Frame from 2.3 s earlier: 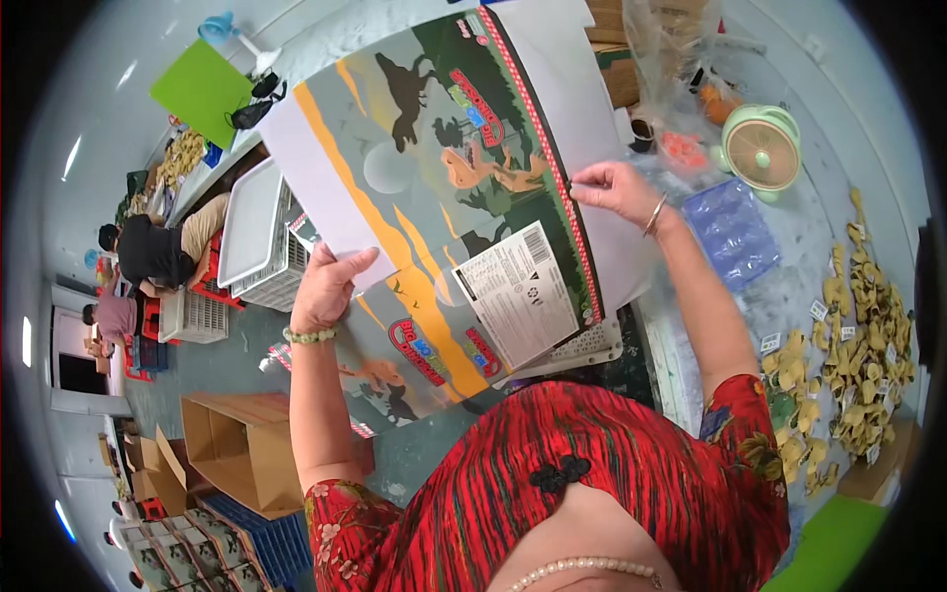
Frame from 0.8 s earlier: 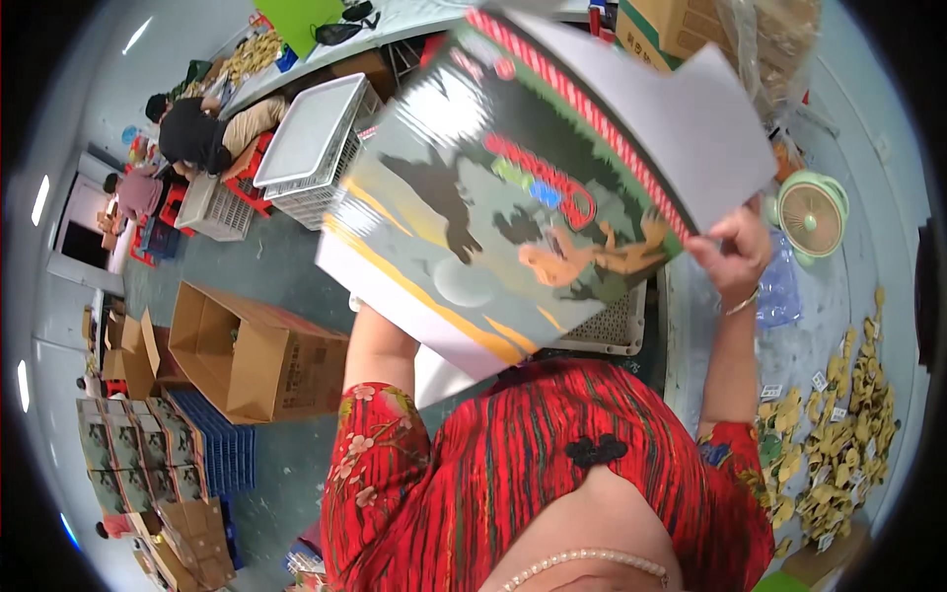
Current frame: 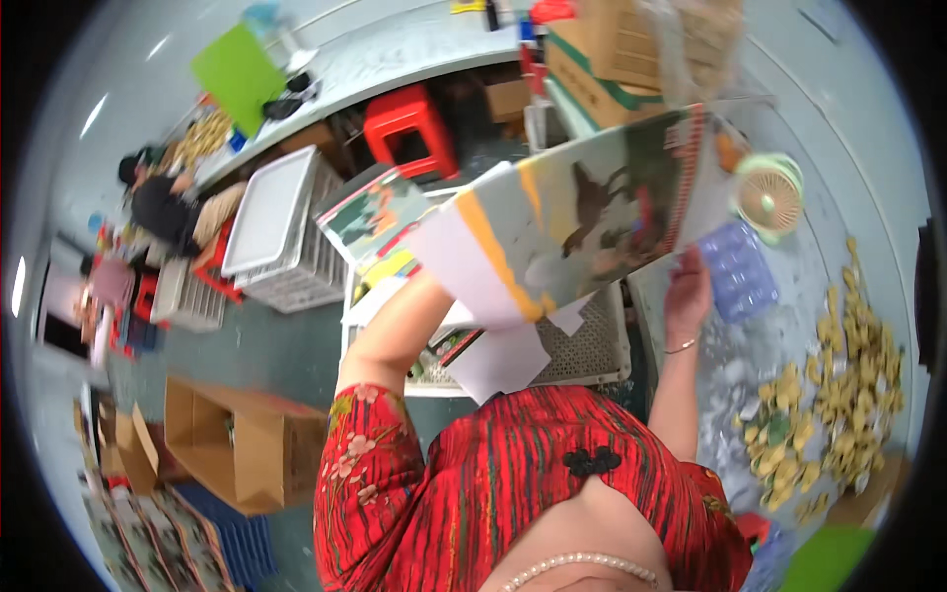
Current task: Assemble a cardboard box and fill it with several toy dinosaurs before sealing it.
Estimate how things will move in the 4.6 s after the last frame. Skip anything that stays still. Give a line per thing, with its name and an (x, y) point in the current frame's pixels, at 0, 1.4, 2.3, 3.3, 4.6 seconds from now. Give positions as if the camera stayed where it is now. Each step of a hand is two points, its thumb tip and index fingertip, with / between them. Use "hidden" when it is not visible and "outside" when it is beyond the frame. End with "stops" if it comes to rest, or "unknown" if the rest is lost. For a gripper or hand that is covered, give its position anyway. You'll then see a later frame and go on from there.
dinosaur-print cardboard box: (570, 222) (465, 240) (516, 296) (519, 294) (530, 304)
right hand: (705, 269)/(693, 246) (488, 357)/(486, 337) (627, 228)/(601, 196) (583, 224)/(530, 209) (553, 296)/(539, 245)

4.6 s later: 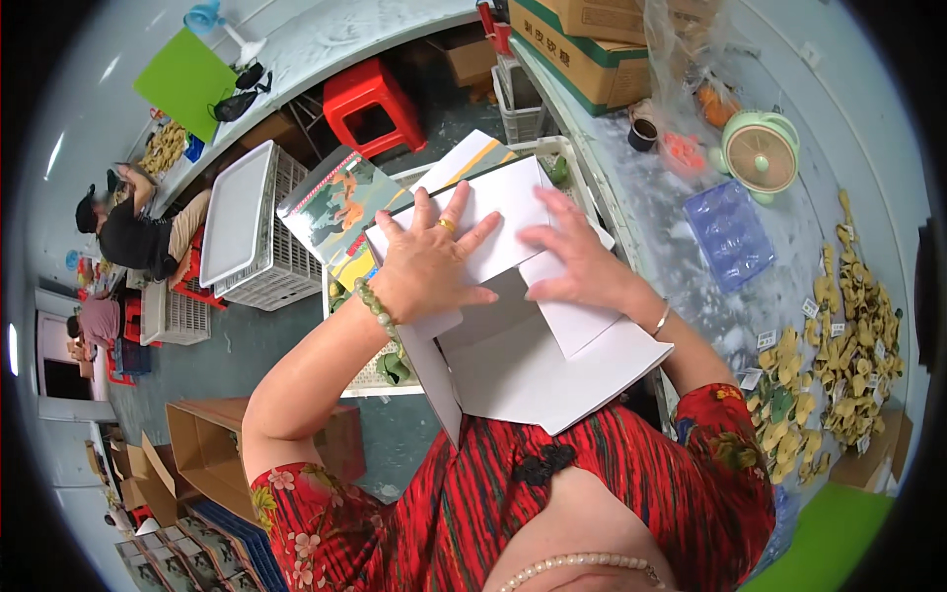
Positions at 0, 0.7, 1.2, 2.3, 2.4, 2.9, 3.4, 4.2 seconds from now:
dinosaur-print cardboard box: (518, 303) (501, 308) (509, 299) (490, 288) (490, 288) (491, 288) (483, 288) (478, 278)
left hand: (486, 299)/(493, 217) (479, 318)/(449, 264) (471, 291)/(439, 207) (420, 228)/(429, 197) (417, 227)/(425, 196) (417, 230)/(419, 200) (393, 235)/(384, 212) (351, 246)/(345, 221)
right hand: (542, 290)/(523, 236) (537, 294)/(537, 213) (580, 314)/(566, 227) (498, 335)/(483, 273) (498, 341)/(485, 277) (497, 344)/(490, 290) (544, 275)/(553, 207) (543, 277)/(541, 231)

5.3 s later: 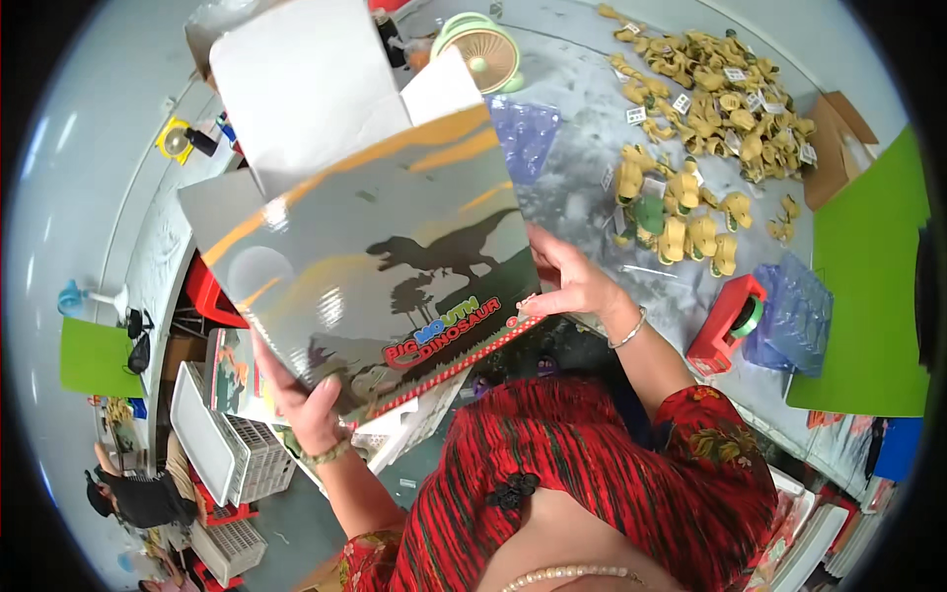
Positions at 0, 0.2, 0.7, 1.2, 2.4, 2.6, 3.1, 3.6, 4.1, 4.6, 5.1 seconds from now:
dinosaur-print cardboard box: (377, 244) (438, 183) (471, 193) (459, 180) (445, 156) (458, 163) (466, 159) stops
clear tray of upright toy dinosaurs: (678, 215) (678, 215) (678, 215) (678, 215) (678, 215) (678, 215) (678, 215) (678, 215) (669, 231) (670, 230) (663, 227)
yellow toy dinosaur with tag: (632, 178) (632, 178) (632, 178) (632, 178) (632, 178) (632, 178) (632, 178) (632, 178) (614, 188) (618, 244) (634, 246)
yellow toy dinosaur with tag: hidden hidden hidden hidden hidden hidden (685, 185) (685, 185) (680, 195) (666, 200) (669, 198)
left hand: (336, 380)/(256, 318) (397, 308)/(355, 274) (391, 216)/(405, 211) (390, 208)/(392, 195) (403, 185)/(403, 184) (402, 180)/(406, 187) (382, 196)/(405, 199) (378, 288)/(388, 302) (592, 250)/(590, 241) (624, 307)/(621, 304) (579, 226)/(582, 225)
right hand: (527, 312)/(500, 222) (549, 284)/(552, 224) (593, 188)/(587, 181) (528, 184)/(530, 164) (502, 126)/(514, 102) (542, 155)/(547, 148) (539, 162)/(529, 175) (605, 293)/(602, 293) (688, 281)/(694, 276) (691, 244)/(697, 234) (666, 314)/(672, 306)

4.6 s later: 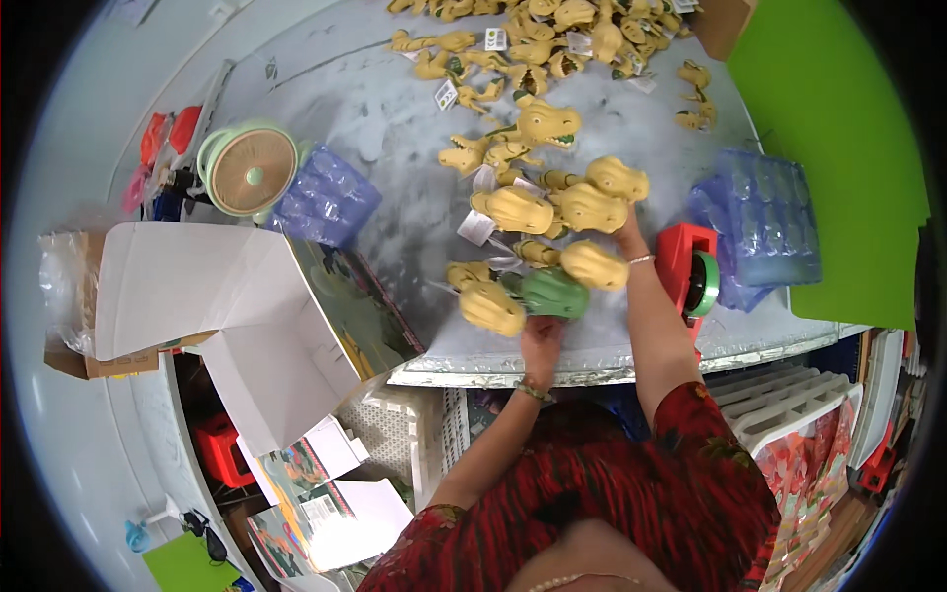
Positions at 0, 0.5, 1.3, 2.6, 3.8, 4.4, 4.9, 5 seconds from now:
clear tray of upright toy dinosaurs: (540, 237) (521, 249) (530, 225) (532, 218) (535, 199) stops
yellow toy dinosaur with tag: (473, 151) (473, 151) hidden hidden (363, 171) (576, 352) (560, 368) (560, 359)
yellow toy dinosaur with tag: (484, 299) (496, 306) (617, 261) (609, 256) (630, 195) stops
yellow toy dinosaur with tag: (511, 207) (506, 214) (536, 220) (527, 220) (543, 194) stops
left hand: (550, 321)/(544, 318) (447, 274)/(453, 266) (548, 319)/(548, 307) (415, 188)/(405, 184) (377, 193)/(381, 184) (552, 412)/(546, 360) (528, 422)/(531, 377) (528, 415)/(526, 372)
right hand: (591, 200)/(593, 182) (600, 306)/(604, 289) (612, 196)/(611, 179) (597, 299)/(619, 271) (598, 289)/(623, 254) (579, 349)/(576, 316) (631, 343)/(619, 294) (632, 332)/(626, 281)

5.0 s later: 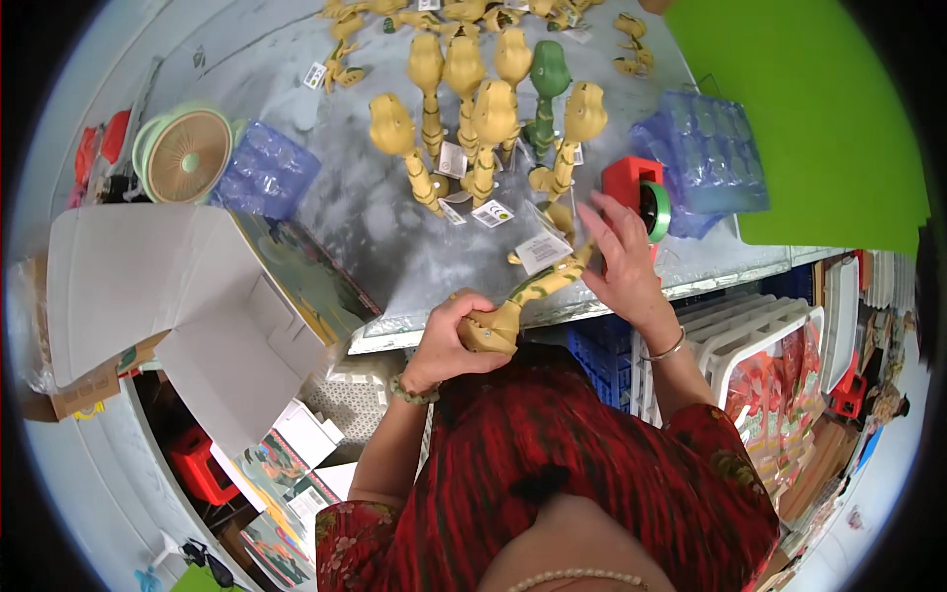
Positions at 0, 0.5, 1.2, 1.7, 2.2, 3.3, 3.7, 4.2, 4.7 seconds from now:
yellow toy dinosaur with tag: (528, 293) (513, 298) (514, 342) (622, 244) (581, 183) (549, 146) (551, 151) (533, 154) (555, 139)
left hand: (502, 357)/(494, 313) (478, 343)/(481, 302) (485, 349)/(490, 323) (508, 232)/(519, 213) (490, 241)/(492, 233) (449, 200)/(421, 173) (463, 206)/(433, 184) (469, 208)/(441, 186) (469, 201)/(443, 183)
right hand: (594, 262)/(585, 210) (559, 274)/(556, 235) (545, 362)/(534, 322) (575, 300)/(581, 287) (524, 231)/(535, 219) (509, 192)/(522, 183) (508, 199)/(524, 188) (504, 194)/(511, 192) (525, 201)/(561, 171)

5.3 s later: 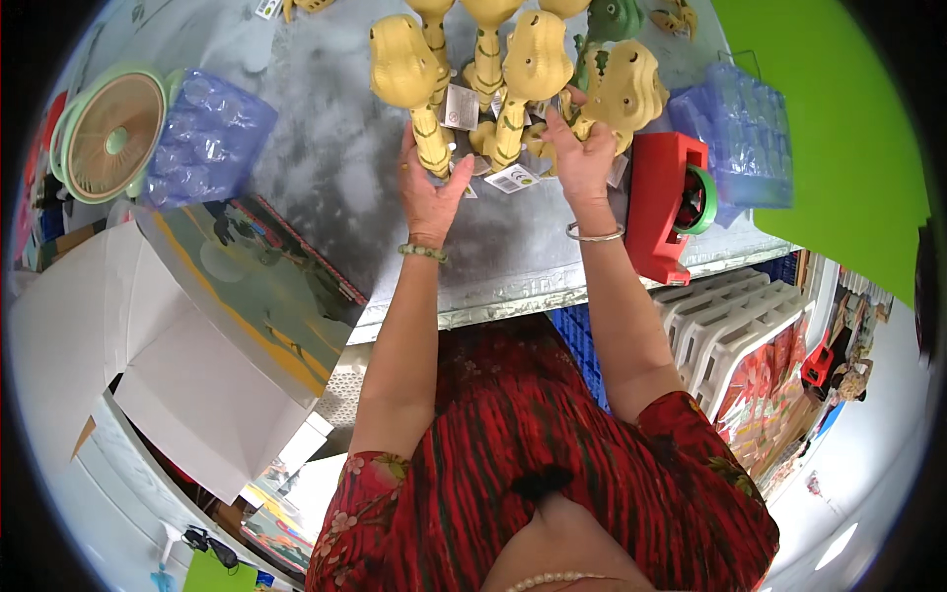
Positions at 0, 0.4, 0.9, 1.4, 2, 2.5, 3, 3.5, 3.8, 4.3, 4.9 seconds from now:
clear tray of upright toy dinosaurs: (496, 104) (499, 102) (490, 96) (489, 79) stops
yellow toy dinosaur with tag: (610, 107) (585, 126) (568, 112) (569, 97) (587, 111) (562, 108) (564, 99) (571, 111) (568, 105) (553, 98) (553, 98)
yellow toy dinosaur with tag: (645, 102) (645, 102) (645, 102) (645, 102) (645, 102) (645, 102) (645, 102) (645, 102) (645, 102) (645, 102) (688, 126)
yellow toy dinosaur with tag: (524, 86) (511, 91) (479, 89) (470, 80) (521, 76) (495, 68) (501, 61) (495, 101) (492, 101) (482, 81) (498, 83)
left hand: (472, 160)/(433, 135) (475, 173)/(435, 144) (473, 172)/(433, 140) (462, 168)/(410, 139) (513, 142)/(496, 111) (503, 144)/(485, 121) (512, 117)/(489, 92) (509, 138)/(493, 107) (509, 136)/(495, 111) (498, 139)/(472, 101) (557, 212)/(551, 188)
right hand: (544, 114)/(557, 96) (532, 127)/(553, 104) (519, 122)/(530, 114) (524, 119)/(546, 94) (530, 126)/(533, 107) (522, 142)/(552, 105) (549, 150)/(575, 119) (527, 127)/(533, 109) (524, 129)/(529, 110) (601, 138)/(620, 135) (646, 133)/(654, 124)

